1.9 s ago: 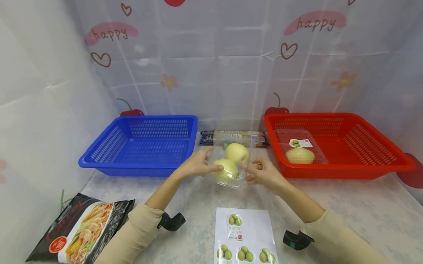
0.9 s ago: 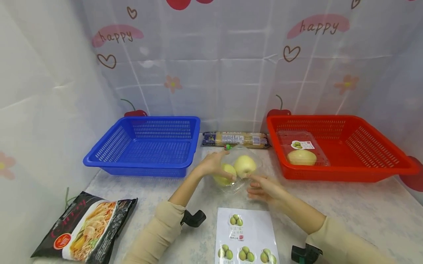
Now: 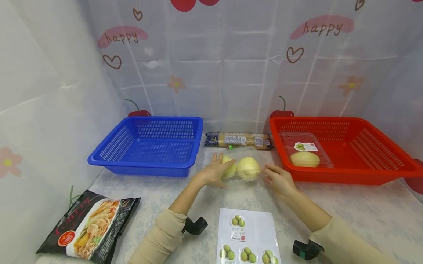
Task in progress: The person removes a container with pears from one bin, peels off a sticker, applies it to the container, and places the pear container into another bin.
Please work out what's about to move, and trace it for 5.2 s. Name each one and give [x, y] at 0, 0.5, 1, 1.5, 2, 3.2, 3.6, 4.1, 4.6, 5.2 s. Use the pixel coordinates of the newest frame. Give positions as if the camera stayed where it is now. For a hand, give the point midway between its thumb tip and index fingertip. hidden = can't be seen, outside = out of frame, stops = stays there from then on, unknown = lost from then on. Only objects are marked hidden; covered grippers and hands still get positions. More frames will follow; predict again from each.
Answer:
left hand: [231, 173] [228, 168] [236, 181] [229, 214] [230, 215] [228, 213] [228, 214] [231, 214] stops
right hand: [266, 167] [265, 170] [255, 196] [238, 221] [236, 223] [237, 216] [242, 219] [240, 222] [243, 223] [245, 234]

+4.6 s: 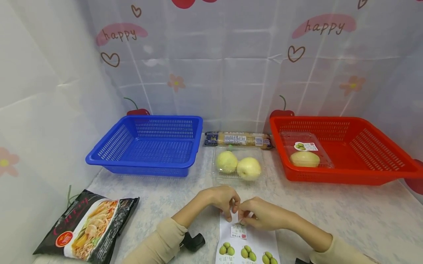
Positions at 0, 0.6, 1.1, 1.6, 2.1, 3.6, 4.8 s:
white sticker with green fruit picture: [239, 231] [237, 233] [235, 229] [249, 224] [249, 180] [246, 150] [245, 144]
left hand: [233, 217] [233, 217] [233, 217] [233, 217] [247, 180] [239, 152] [240, 145]
right hand: [244, 223] [246, 235] [249, 234] [252, 219] [256, 183] [255, 151] [256, 142]

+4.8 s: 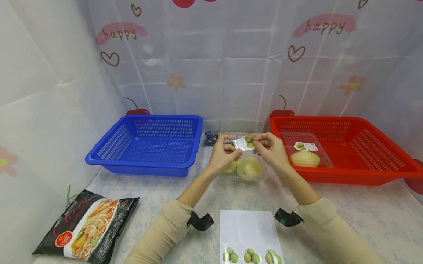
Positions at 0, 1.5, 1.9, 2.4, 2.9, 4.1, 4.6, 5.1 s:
white sticker with green fruit picture: [245, 144] [240, 153] [240, 155] [240, 156] [240, 157] stops
left hand: [240, 145] [240, 153] [239, 155] [240, 158] [240, 160] [240, 157] [240, 153] [239, 148]
right hand: [256, 142] [242, 153] [242, 156] [241, 157] [242, 159] [241, 157] [244, 159] [244, 169]

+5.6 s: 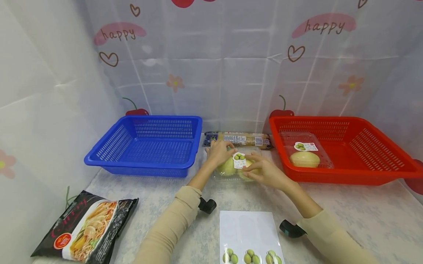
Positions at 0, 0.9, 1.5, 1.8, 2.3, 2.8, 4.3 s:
white sticker with green fruit picture: [239, 161] [239, 159] [240, 162] [240, 162] [240, 160] [239, 152] hidden
left hand: [237, 149] [231, 147] [230, 151] [229, 155] [228, 162] [227, 159] unknown
right hand: [246, 173] [261, 178] [253, 181] [255, 175] [257, 172] [258, 164] unknown

